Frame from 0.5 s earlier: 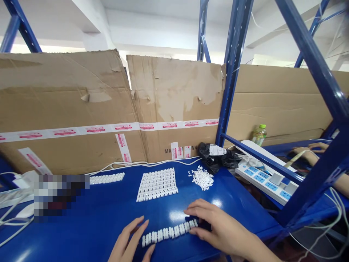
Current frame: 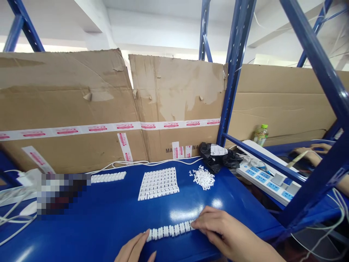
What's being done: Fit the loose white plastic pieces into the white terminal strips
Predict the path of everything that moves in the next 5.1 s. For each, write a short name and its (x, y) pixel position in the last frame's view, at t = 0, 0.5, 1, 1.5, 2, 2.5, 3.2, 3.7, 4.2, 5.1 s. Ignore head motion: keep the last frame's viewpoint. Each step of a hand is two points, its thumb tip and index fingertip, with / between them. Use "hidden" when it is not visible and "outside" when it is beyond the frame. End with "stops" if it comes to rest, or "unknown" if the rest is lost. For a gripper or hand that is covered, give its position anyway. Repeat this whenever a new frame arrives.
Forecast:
row of white terminal blocks: (171, 231) (130, 219) (107, 197) (105, 187) (102, 184) (102, 184) (107, 183) stops
right hand: (205, 231)/(188, 233) (149, 232)/(144, 227) (117, 203)/(119, 201) unknown

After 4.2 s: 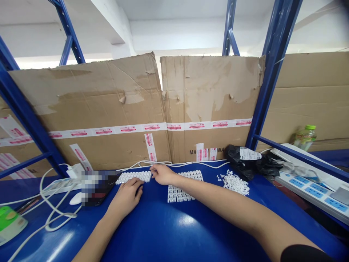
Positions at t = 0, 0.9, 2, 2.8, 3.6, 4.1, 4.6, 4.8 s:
white terminal block: (171, 200) (171, 200) (171, 200) (172, 198) (201, 173) (200, 180) (208, 185) (209, 185)
left hand: (141, 187)/(145, 184) (138, 187)/(141, 186) (121, 186)/(120, 185) (172, 208)/(171, 195) (204, 175)/(204, 168) (205, 180)/(204, 180) (211, 187)/(208, 179) (213, 188)/(208, 178)
right hand: (154, 174)/(149, 173) (154, 173)/(149, 170) (222, 167)/(215, 160) (223, 179)/(218, 171) (221, 181)/(214, 183) (222, 178)/(215, 177) (216, 180)/(214, 178) (213, 183)/(212, 181)

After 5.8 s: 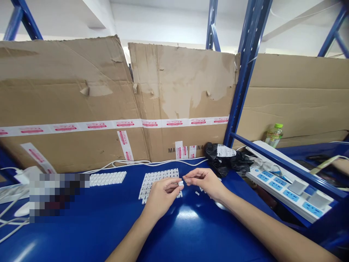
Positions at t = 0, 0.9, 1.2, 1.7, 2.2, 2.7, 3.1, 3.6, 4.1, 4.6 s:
white terminal block: (181, 184) (182, 186) (183, 188) (181, 185) (186, 190) (176, 202) (176, 235) stops
white terminal block: hidden hidden hidden hidden hidden hidden hidden (141, 206) (138, 211) (163, 176)
left hand: (183, 187)/(184, 182) (184, 189)/(183, 179) (184, 191)/(184, 179) (183, 188)/(181, 176) (187, 193)/(186, 175) (176, 205)/(182, 189) (159, 215)/(163, 204) (144, 214)/(147, 204) (139, 212)/(144, 206) (166, 177)/(168, 172)
right hand: (186, 182)/(186, 178) (184, 184)/(184, 182) (185, 186)/(183, 185) (189, 185)/(179, 172) (185, 193)/(182, 190) (189, 188)/(180, 187) (191, 194)/(186, 195) (200, 193)/(191, 193) (196, 194)/(190, 199) (194, 194)/(186, 195)

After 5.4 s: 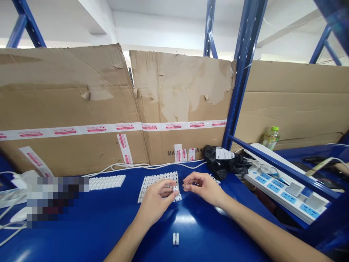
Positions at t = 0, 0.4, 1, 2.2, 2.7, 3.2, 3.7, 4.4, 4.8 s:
white terminal block: (176, 189) (179, 191) (179, 192) (177, 189) (179, 193) (179, 193) (179, 194) (178, 195) (174, 237)
left hand: (178, 192)/(177, 186) (182, 197)/(180, 187) (182, 197)/(180, 187) (179, 192)/(178, 184) (182, 198)/(180, 187) (180, 198)/(181, 188) (180, 198)/(181, 191) (182, 199)/(182, 185) (181, 245)/(189, 238)
right hand: (185, 188)/(184, 184) (183, 191)/(184, 186) (183, 190)/(183, 189) (187, 185)/(185, 177) (184, 187)/(182, 181) (181, 194)/(180, 194) (183, 196)/(180, 196) (187, 197)/(176, 192) (191, 186)/(181, 180)

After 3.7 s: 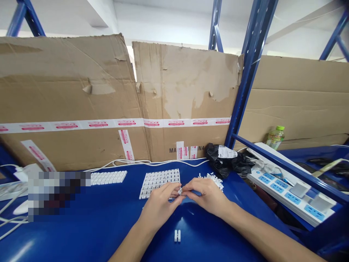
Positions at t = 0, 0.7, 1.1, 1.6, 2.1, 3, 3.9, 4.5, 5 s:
white terminal block: (181, 191) (182, 193) (181, 232) (174, 240) stops
white terminal block: hidden hidden (146, 209) (151, 201) (156, 194) (176, 185) (181, 187) stops
left hand: (182, 196)/(183, 188) (185, 197)/(184, 183) (183, 242)/(190, 236) (156, 215)/(160, 203) (156, 196)/(160, 191) (177, 187)/(180, 180) (180, 190)/(181, 178) (184, 194)/(181, 181) (183, 192)/(180, 181)
right hand: (184, 194)/(182, 193) (190, 194)/(178, 189) (193, 184)/(183, 178) (199, 183)/(189, 183) (202, 185)/(200, 191) (186, 183)/(185, 180) (185, 188)/(184, 183) (185, 186)/(185, 185) (187, 186)/(180, 184)

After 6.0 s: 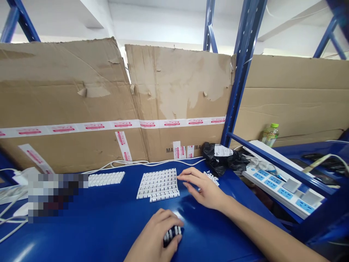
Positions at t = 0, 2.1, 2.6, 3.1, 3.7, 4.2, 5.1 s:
white terminal block: (153, 199) (149, 210) (174, 179) (180, 182) (180, 184) (179, 182) (182, 185)
small white plastic piece: hidden hidden (190, 175) (183, 177) (183, 183) hidden hidden
left hand: (181, 236)/(187, 230) (146, 220)/(153, 206) (175, 181)/(178, 173) (182, 184)/(183, 179) (182, 188)/(180, 176) (180, 185)/(179, 177) (184, 190)/(181, 175)
right hand: (188, 185)/(176, 179) (194, 185)/(191, 188) (187, 177)/(186, 175) (185, 179)/(184, 180) (187, 184)/(184, 188) (187, 174)/(186, 177) (184, 181)/(185, 173)

